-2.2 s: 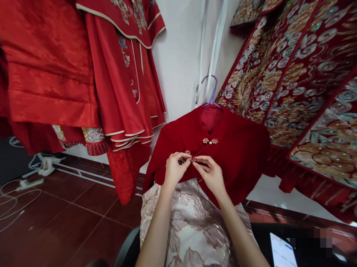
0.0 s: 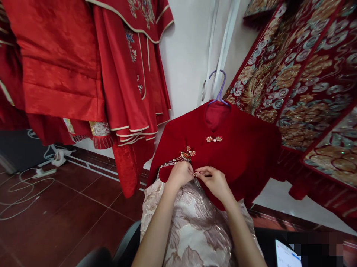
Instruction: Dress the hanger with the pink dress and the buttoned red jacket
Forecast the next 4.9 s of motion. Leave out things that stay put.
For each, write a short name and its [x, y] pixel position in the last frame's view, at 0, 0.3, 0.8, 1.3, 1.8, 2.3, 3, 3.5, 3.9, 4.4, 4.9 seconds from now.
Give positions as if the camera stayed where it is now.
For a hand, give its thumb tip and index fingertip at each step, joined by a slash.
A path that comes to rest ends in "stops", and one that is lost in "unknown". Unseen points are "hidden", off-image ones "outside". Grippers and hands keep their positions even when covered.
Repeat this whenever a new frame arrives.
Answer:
left hand: [191, 177]/[194, 175] [193, 178]/[193, 175] [190, 175]/[193, 174] [182, 151]/[186, 160] [187, 173]/[191, 172] [195, 180]/[193, 175] [197, 176]/[194, 172] [190, 152]/[193, 151] [189, 152]/[192, 150] [195, 151]/[197, 152] [215, 142]/[216, 140]
right hand: [199, 173]/[197, 171] [198, 173]/[195, 171] [198, 173]/[196, 173] [219, 169]/[214, 171] [201, 173]/[199, 172] [200, 175]/[198, 175] [201, 180]/[198, 176] [208, 187]/[203, 185] [207, 186]/[201, 184] [208, 186]/[202, 185] [229, 192]/[223, 191]

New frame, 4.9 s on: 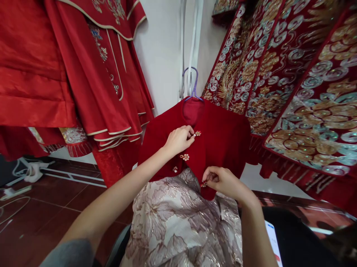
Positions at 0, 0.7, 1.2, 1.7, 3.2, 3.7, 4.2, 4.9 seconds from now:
red velvet jacket: [200, 147] [201, 147] [200, 147] [197, 147] [146, 157] stops
pink floral dress: [185, 222] [185, 222] [185, 222] [185, 222] [178, 199] [179, 198] [182, 198] [183, 211]
purple hanger: [194, 95] [194, 95] [194, 95] [194, 95] [194, 95] [194, 95] [194, 95] [187, 101]
left hand: [194, 138]/[195, 136] [197, 137]/[196, 135] [195, 132]/[195, 133] [174, 128]/[170, 126] unknown
right hand: [210, 183]/[204, 183] [218, 181]/[213, 179] [214, 169]/[214, 162] [186, 126]/[201, 120] [226, 101]/[240, 107] unknown

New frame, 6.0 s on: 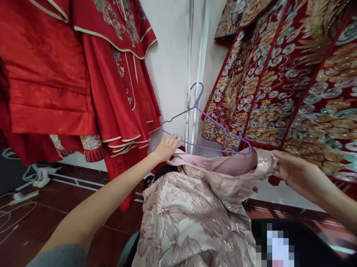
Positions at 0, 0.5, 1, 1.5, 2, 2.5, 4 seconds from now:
red velvet jacket: [159, 168] [159, 168] [159, 168] [159, 168] [159, 168] [159, 168] [166, 158]
pink floral dress: [198, 211] [197, 210] [195, 205] [195, 200] [195, 198] [197, 199] [194, 204]
left hand: [170, 149]/[181, 137] [176, 144]/[188, 141] [166, 134]/[175, 131] [156, 133]/[155, 124] [170, 124]/[165, 116] [172, 114]/[172, 118] [179, 152]/[177, 150]
right hand: [270, 153]/[266, 153] [224, 118]/[222, 117] [225, 127]/[232, 121] [233, 124]/[237, 126] [237, 124]/[240, 126] [240, 125]/[235, 119] unknown

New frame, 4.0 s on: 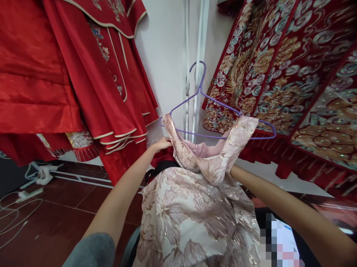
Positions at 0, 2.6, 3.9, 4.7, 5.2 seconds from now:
red velvet jacket: [164, 156] [212, 118] [226, 130] [227, 134] [228, 128]
left hand: [179, 146]/[177, 145] [154, 95]/[152, 90] [167, 125]/[159, 126] [164, 129]/[162, 124] [165, 130]/[163, 127]

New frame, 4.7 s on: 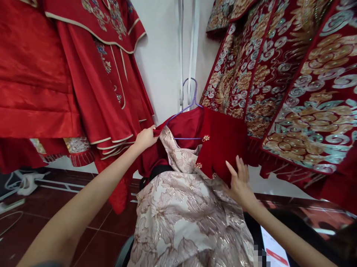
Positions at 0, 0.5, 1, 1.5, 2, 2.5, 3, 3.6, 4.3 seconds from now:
red velvet jacket: [209, 139] [213, 134] [211, 146] [210, 145] [208, 146] [206, 152] [202, 154] stops
left hand: [160, 135]/[158, 130] [161, 136]/[159, 133] [157, 137]/[158, 133] [157, 133]/[152, 131] [184, 133]/[184, 129] [162, 152]/[161, 150] [192, 146]/[185, 147] [195, 145]/[189, 139] [195, 143]/[193, 139]

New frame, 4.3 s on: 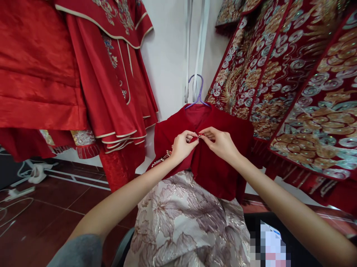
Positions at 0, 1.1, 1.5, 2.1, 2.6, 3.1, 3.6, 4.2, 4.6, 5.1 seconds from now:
left hand: [199, 140]/[197, 137] [197, 138]/[201, 136] [193, 144]/[191, 138] [195, 142]/[197, 142] [191, 153]/[192, 152] [171, 152]/[172, 151] [172, 151]/[175, 149] [176, 153]/[177, 149] [170, 156]/[172, 154] [167, 165]/[169, 165]
right hand: [203, 137]/[200, 135] [201, 137]/[203, 131] [195, 160]/[205, 145] [219, 159]/[217, 157] [201, 166]/[197, 159] [187, 161]/[185, 155] [182, 154]/[179, 147] [180, 151]/[178, 147] [188, 159]/[188, 157] [187, 172]/[188, 169]

